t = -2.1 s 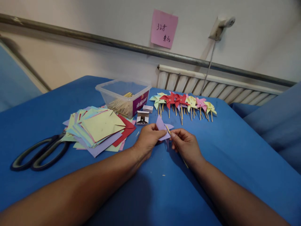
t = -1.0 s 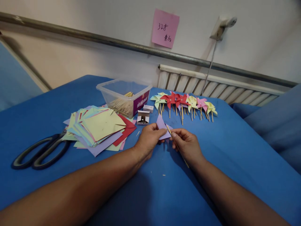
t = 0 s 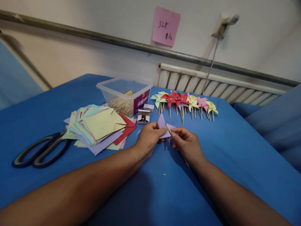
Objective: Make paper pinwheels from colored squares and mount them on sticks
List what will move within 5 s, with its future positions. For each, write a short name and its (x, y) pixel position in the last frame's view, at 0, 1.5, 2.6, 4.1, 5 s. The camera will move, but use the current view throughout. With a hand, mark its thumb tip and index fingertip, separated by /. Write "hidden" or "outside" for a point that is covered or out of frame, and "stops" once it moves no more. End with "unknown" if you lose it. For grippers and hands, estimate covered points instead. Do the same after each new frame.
purple paper pinwheel: (165, 129) (166, 127) (167, 126) (167, 123) (169, 124)
thin wooden stick: (178, 146) (178, 144) (177, 144) (174, 143) (166, 148)
right hand: (171, 133)/(170, 132) (170, 133)/(171, 133) (172, 133)/(169, 132) (171, 130)/(173, 135) (166, 135)/(168, 141)

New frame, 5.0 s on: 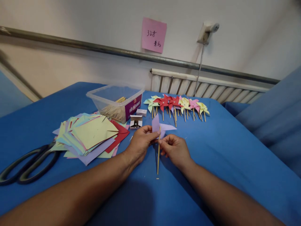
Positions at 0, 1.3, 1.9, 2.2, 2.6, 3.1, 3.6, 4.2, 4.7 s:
purple paper pinwheel: (160, 129) (165, 136) (164, 136) (164, 136) (164, 136) (164, 135) stops
thin wooden stick: (159, 153) (164, 162) (164, 162) (164, 162) (163, 161) (165, 159) stops
left hand: (162, 132)/(158, 132) (168, 139)/(163, 135) (168, 141)/(163, 136) (166, 141)/(162, 136) (166, 138)/(161, 136) (166, 136)/(161, 134) (164, 135)/(160, 133) stops
right hand: (157, 140)/(161, 145) (165, 135)/(167, 137) (164, 136)/(167, 137) (164, 136)/(166, 137) (164, 135)/(167, 136) (165, 135)/(165, 133) (164, 136)/(162, 131) stops

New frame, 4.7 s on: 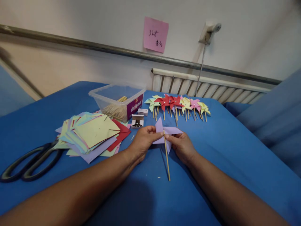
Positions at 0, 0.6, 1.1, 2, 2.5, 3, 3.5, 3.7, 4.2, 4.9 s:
purple paper pinwheel: (164, 133) (157, 127) (158, 121) (163, 122) (161, 124) (160, 127) (160, 129) (162, 131) (163, 133) (166, 137)
thin wooden stick: (167, 156) (164, 147) (165, 139) (164, 144) (163, 146) (158, 151) (155, 153) (154, 154) (154, 156) (153, 160)
left hand: (165, 133)/(161, 132) (158, 125)/(155, 127) (149, 118)/(153, 121) (157, 121)/(154, 120) (158, 123)/(153, 115) (160, 126)/(158, 125) (161, 128)/(160, 129) (162, 128)/(163, 131) (164, 132)/(166, 130) (166, 136)/(170, 133)
right hand: (165, 136)/(164, 130) (160, 138)/(166, 134) (162, 134)/(164, 138) (162, 136)/(161, 141) (162, 137)/(161, 143) (157, 140)/(156, 147) (155, 143)/(155, 151) (155, 145)/(155, 152) (171, 130)/(169, 132) (172, 131)/(168, 129)

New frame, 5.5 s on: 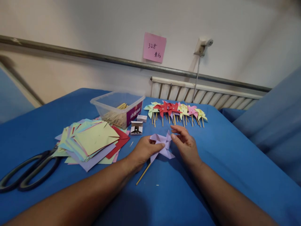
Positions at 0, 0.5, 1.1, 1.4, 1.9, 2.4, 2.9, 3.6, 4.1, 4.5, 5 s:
purple paper pinwheel: (164, 146) (161, 148) (165, 152) (165, 153) (165, 152) (165, 153) (165, 153) (166, 151) (164, 143) (167, 136) (168, 136)
thin wooden stick: (150, 165) (149, 167) (147, 169) (147, 170) (148, 170) (148, 171) (149, 171) (150, 169) (152, 163) (156, 156) (159, 159)
left hand: (167, 145)/(167, 141) (166, 144)/(163, 142) (167, 152)/(166, 138) (167, 153)/(166, 136) (168, 152)/(165, 136) (168, 152)/(165, 136) (169, 152)/(165, 137) (169, 151)/(164, 136) (166, 145)/(161, 131) (169, 149)/(167, 144) (168, 145)/(167, 146)
right hand: (172, 137)/(170, 129) (166, 143)/(160, 139) (167, 138)/(165, 141) (164, 141)/(163, 144) (167, 139)/(165, 146) (165, 142)/(166, 148) (163, 143)/(165, 149) (169, 136)/(167, 137) (165, 142)/(163, 137) (169, 136)/(168, 135) (169, 137)/(168, 135)

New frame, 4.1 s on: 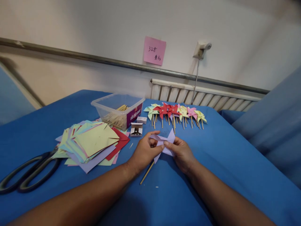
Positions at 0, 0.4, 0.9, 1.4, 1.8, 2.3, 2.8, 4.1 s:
purple paper pinwheel: (164, 145) (167, 138) (168, 138) (166, 141) (166, 140) (166, 140) (164, 143) (160, 141)
thin wooden stick: (152, 164) (156, 158) (159, 160) (159, 164) (158, 164) (158, 163) (153, 169) (154, 163)
left hand: (166, 146)/(161, 133) (168, 150)/(167, 146) (168, 147)/(166, 148) (165, 141)/(164, 144) (163, 138)/(164, 143) (163, 138)/(164, 143) (168, 143)/(167, 139) (161, 138)/(159, 138)
right hand: (165, 144)/(163, 139) (169, 138)/(168, 137) (169, 138)/(168, 136) (167, 140)/(165, 138) (168, 140)/(166, 137) (168, 140)/(166, 137) (165, 143)/(162, 141) (159, 150)/(162, 144)

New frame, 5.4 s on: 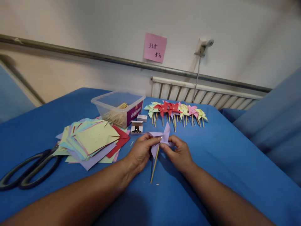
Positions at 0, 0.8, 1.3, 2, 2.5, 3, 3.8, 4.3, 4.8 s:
purple paper pinwheel: (161, 139) (161, 139) (160, 137) (158, 135) (160, 136) (159, 136) (165, 145) (166, 150) (166, 151)
thin wooden stick: (155, 162) (155, 161) (155, 160) (155, 157) (157, 160) (160, 161) (155, 170) (155, 173) (156, 174)
left hand: (161, 138)/(157, 138) (161, 138)/(159, 136) (160, 137)/(159, 136) (159, 135)/(157, 134) (163, 137)/(161, 135) (161, 135)/(160, 132) (169, 144)/(165, 134) (170, 149)/(165, 135) (170, 150)/(164, 135)
right hand: (162, 145)/(162, 144) (162, 145)/(163, 146) (161, 146)/(165, 140) (162, 145)/(164, 140) (165, 142)/(165, 142) (169, 138)/(171, 135) (172, 136)/(169, 137) (170, 139)/(166, 142) (168, 138)/(166, 143)

